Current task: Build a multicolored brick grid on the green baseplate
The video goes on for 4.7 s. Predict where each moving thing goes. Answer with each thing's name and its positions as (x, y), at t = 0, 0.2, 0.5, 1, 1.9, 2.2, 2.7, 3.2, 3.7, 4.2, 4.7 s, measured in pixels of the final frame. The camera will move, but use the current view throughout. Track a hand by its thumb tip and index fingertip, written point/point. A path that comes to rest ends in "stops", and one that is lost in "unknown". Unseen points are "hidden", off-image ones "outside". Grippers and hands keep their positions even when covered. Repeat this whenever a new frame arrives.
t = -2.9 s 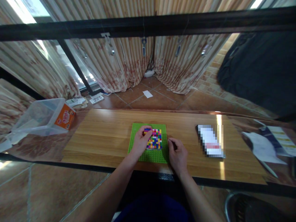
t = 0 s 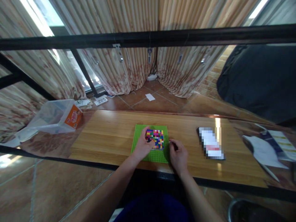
right hand: (171, 143)/(168, 141) (171, 142)/(169, 140) (169, 138)/(167, 137) (162, 134)/(160, 134) (162, 131)/(162, 130) (162, 131)/(162, 130) (164, 133)/(162, 131) (162, 134)/(161, 130) stops

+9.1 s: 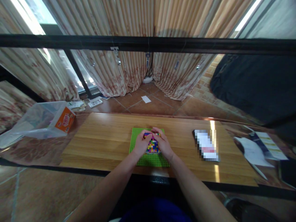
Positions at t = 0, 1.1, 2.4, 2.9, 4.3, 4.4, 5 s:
left hand: (151, 135)/(152, 136) (149, 136)/(152, 136) (146, 135)/(151, 136) (145, 133)/(150, 136) (153, 134)/(154, 135) (153, 134)/(154, 135) (148, 138)/(153, 135)
right hand: (153, 135)/(152, 129) (154, 136)/(152, 131) (160, 136)/(155, 136) (162, 134)/(155, 135) (154, 132)/(151, 133) stops

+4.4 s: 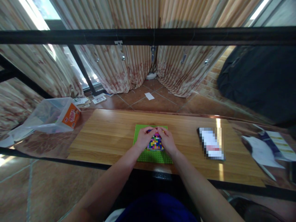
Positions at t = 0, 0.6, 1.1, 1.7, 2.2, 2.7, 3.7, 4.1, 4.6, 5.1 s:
right hand: (158, 129)/(155, 130) (159, 128)/(155, 129) (159, 128)/(155, 130) (159, 128)/(155, 129) (159, 128)/(155, 129) (164, 127)/(155, 130) stops

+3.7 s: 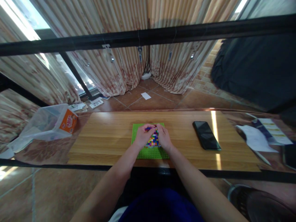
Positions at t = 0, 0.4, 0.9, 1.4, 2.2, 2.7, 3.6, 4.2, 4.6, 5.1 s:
left hand: (156, 129)/(156, 128) (155, 129)/(157, 128) (157, 127)/(156, 128) (155, 126)/(155, 126) (147, 128)/(148, 123) (148, 137)/(143, 129) (149, 137)/(148, 132) (153, 139)/(148, 132) (153, 138)/(148, 132) (150, 138)/(148, 134)
right hand: (158, 124)/(152, 127) (158, 125)/(152, 127) (160, 124)/(152, 127) (159, 124)/(152, 126) (161, 127)/(156, 124) (162, 138)/(161, 131) (159, 138)/(160, 131) (157, 139)/(160, 131) (157, 139)/(160, 131) (160, 138)/(160, 132)

